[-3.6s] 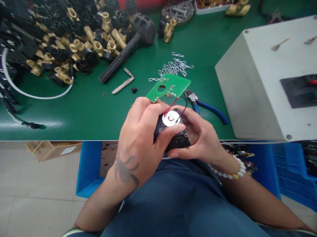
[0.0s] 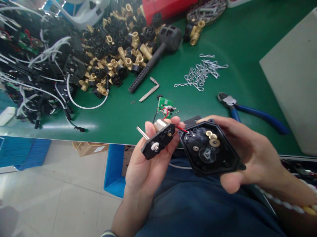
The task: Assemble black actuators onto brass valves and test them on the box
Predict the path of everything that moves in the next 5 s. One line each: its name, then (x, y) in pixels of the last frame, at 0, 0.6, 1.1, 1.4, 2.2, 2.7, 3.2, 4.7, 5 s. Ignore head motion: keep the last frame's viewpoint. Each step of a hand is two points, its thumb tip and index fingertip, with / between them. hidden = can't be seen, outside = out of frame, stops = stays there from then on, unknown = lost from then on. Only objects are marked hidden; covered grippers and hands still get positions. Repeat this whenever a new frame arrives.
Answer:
black actuator housing with gears: (210, 148) (205, 147) (201, 147) (200, 146) (200, 148) (207, 151) (205, 151) (201, 150) (203, 150)
black mounting plate with silver motor: (159, 140) (166, 139) (147, 133) (156, 128) stops
green circuit board: (166, 107) (163, 105) (161, 121) (164, 117) stops
left hand: (148, 116)/(168, 123) (157, 122)/(172, 119) (153, 131)/(154, 123) (148, 132)/(153, 119) (177, 141)/(185, 132) (204, 144)/(200, 147) (195, 142)/(189, 143) (157, 136)/(158, 134) (192, 144)/(187, 153)
right hand: (223, 194)/(205, 122) (210, 186)/(200, 123) (209, 191)/(199, 123) (208, 191)/(196, 121) (210, 196)/(195, 125) (205, 193)/(192, 124) (205, 190)/(190, 123) (214, 195)/(194, 127) (214, 195)/(193, 127)

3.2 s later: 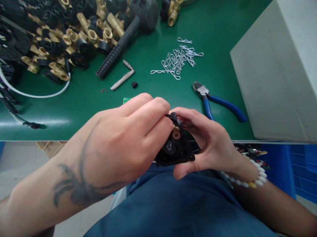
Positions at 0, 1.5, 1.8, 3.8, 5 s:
black actuator housing with gears: (176, 142) (171, 141) (172, 141) (171, 142) (169, 141)
left hand: (164, 132)/(161, 134) (124, 128)/(123, 126) (160, 135)/(156, 145) (101, 111)/(109, 116) (102, 119)/(101, 113)
right hand: (174, 181)/(163, 112) (180, 187)/(165, 117) (181, 186)/(165, 117) (178, 182)/(165, 116) (179, 185)/(164, 116)

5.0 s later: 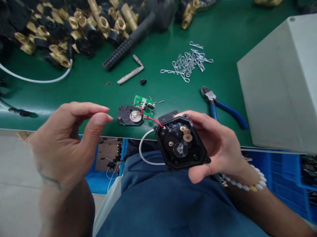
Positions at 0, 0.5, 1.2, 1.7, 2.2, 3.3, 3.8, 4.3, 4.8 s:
black actuator housing with gears: (181, 142) (181, 142) (179, 141) (183, 141) (181, 142) (174, 144) (179, 150) (194, 148) (201, 157)
black mounting plate with silver motor: (131, 116) (132, 120) (166, 131) (175, 136) (181, 137) (175, 137) (183, 155) (200, 156) (210, 167)
green circuit board: (144, 106) (142, 106) (141, 95) (155, 97) (164, 99) (171, 102) hidden (168, 200) (165, 186)
left hand: (109, 113)/(109, 106) (138, 123)/(129, 122) (166, 140)/(164, 120) (177, 135)/(172, 123) (166, 128)/(166, 120) (161, 128)/(160, 125) unknown
right hand: (189, 187)/(177, 116) (183, 184)/(178, 116) (169, 177)/(172, 119) (175, 178)/(173, 117) (179, 158)/(180, 110) (171, 149)/(166, 111) (176, 183)/(175, 121) (194, 180)/(196, 114) (199, 189)/(208, 116)

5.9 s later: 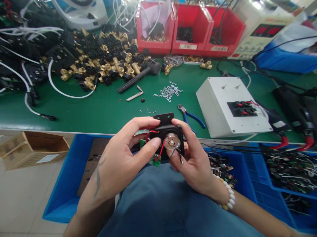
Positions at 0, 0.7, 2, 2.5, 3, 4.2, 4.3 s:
black actuator housing with gears: (167, 137) (150, 126) (146, 125) (186, 139) (198, 148) (184, 155) (183, 156)
black mounting plate with silver motor: (170, 143) (144, 121) (138, 116) (182, 134) (196, 144) (191, 168) (190, 169)
green circuit board: (152, 155) (135, 141) (131, 141) (178, 152) (192, 172) (171, 177) (169, 177)
left hand: (157, 137)/(160, 123) (146, 119)/(142, 111) (142, 118)/(137, 109) (183, 134)/(172, 126) (175, 139)/(176, 131) (176, 156)/(188, 145) (175, 157)/(188, 146)
right hand: (167, 148)/(168, 120) (183, 143)/(179, 133) (172, 152)/(171, 151) (174, 153)/(183, 128) (180, 165)/(204, 133) (192, 164)/(181, 156) (192, 165)/(182, 156)

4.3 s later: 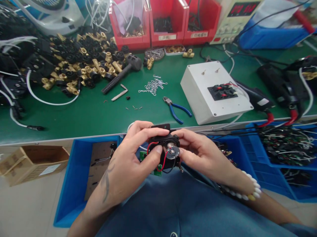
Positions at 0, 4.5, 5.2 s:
left hand: (156, 145)/(167, 134) (150, 130)/(149, 133) (133, 104)/(137, 101)
right hand: (172, 151)/(164, 144) (138, 127)/(133, 133) (141, 129)/(143, 133)

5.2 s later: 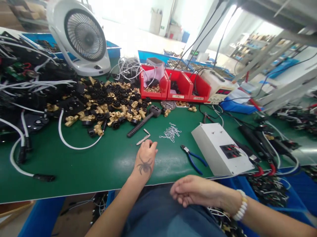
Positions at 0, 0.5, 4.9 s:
left hand: (152, 149)/(156, 146) (150, 148)/(154, 146) (147, 159)/(142, 157)
right hand: (173, 186)/(171, 188) (173, 95)/(171, 99) unknown

